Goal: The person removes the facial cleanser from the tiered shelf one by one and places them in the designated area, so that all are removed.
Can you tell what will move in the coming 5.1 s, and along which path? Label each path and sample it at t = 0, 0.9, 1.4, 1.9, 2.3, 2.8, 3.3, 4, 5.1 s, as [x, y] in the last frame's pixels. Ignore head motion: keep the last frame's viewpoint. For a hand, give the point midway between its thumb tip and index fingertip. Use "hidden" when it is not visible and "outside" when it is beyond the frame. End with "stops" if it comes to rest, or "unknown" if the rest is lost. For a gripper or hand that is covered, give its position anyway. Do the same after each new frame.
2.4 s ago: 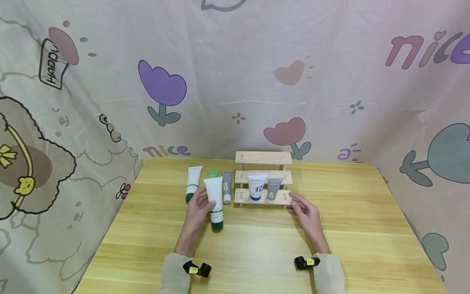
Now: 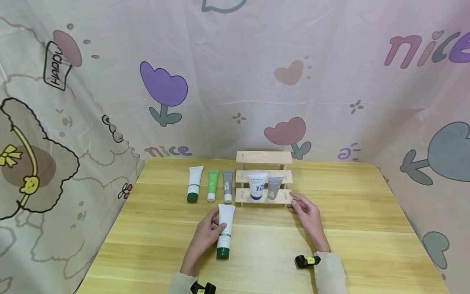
left hand: [217, 218] [216, 219] [216, 219] [218, 214] [231, 203] [242, 190] [249, 186] [252, 187] [240, 183]

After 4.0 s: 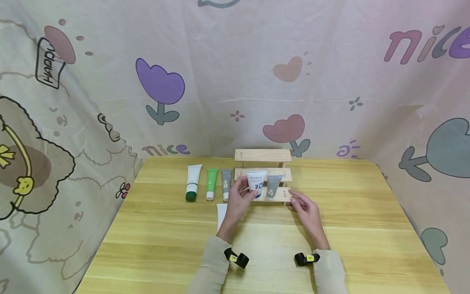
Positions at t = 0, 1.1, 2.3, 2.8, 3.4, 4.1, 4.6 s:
white and blue cleanser tube: [256, 185] [247, 183] [230, 190] [225, 202] [216, 212] [208, 219] [205, 225]
left hand: [251, 186] [239, 182] [218, 184] [213, 194] [203, 205] [197, 211] [196, 218]

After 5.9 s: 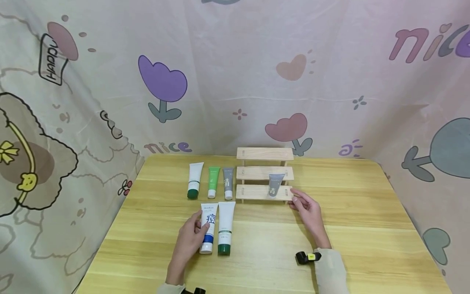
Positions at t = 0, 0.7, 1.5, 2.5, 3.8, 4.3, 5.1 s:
left hand: [199, 220] [199, 219] [202, 212] [242, 197] [271, 184] [271, 185] [266, 187]

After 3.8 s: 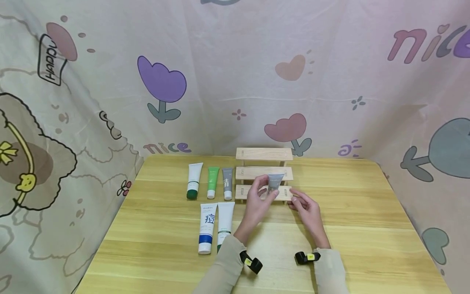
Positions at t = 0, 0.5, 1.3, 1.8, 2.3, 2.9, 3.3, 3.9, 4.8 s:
gray cleanser tube with white cap: [274, 185] [274, 185] [269, 188] [265, 192] [259, 194] [248, 199] [242, 202] [225, 206] [197, 213]
left hand: [270, 185] [271, 186] [265, 187] [260, 190] [253, 193] [242, 197] [235, 200] [215, 204] [187, 211]

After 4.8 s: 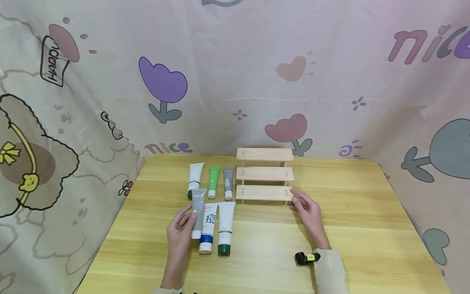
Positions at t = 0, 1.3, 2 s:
gray cleanser tube with white cap: [198, 213] [187, 227] [187, 227]
left hand: [188, 211] [178, 225] [176, 225]

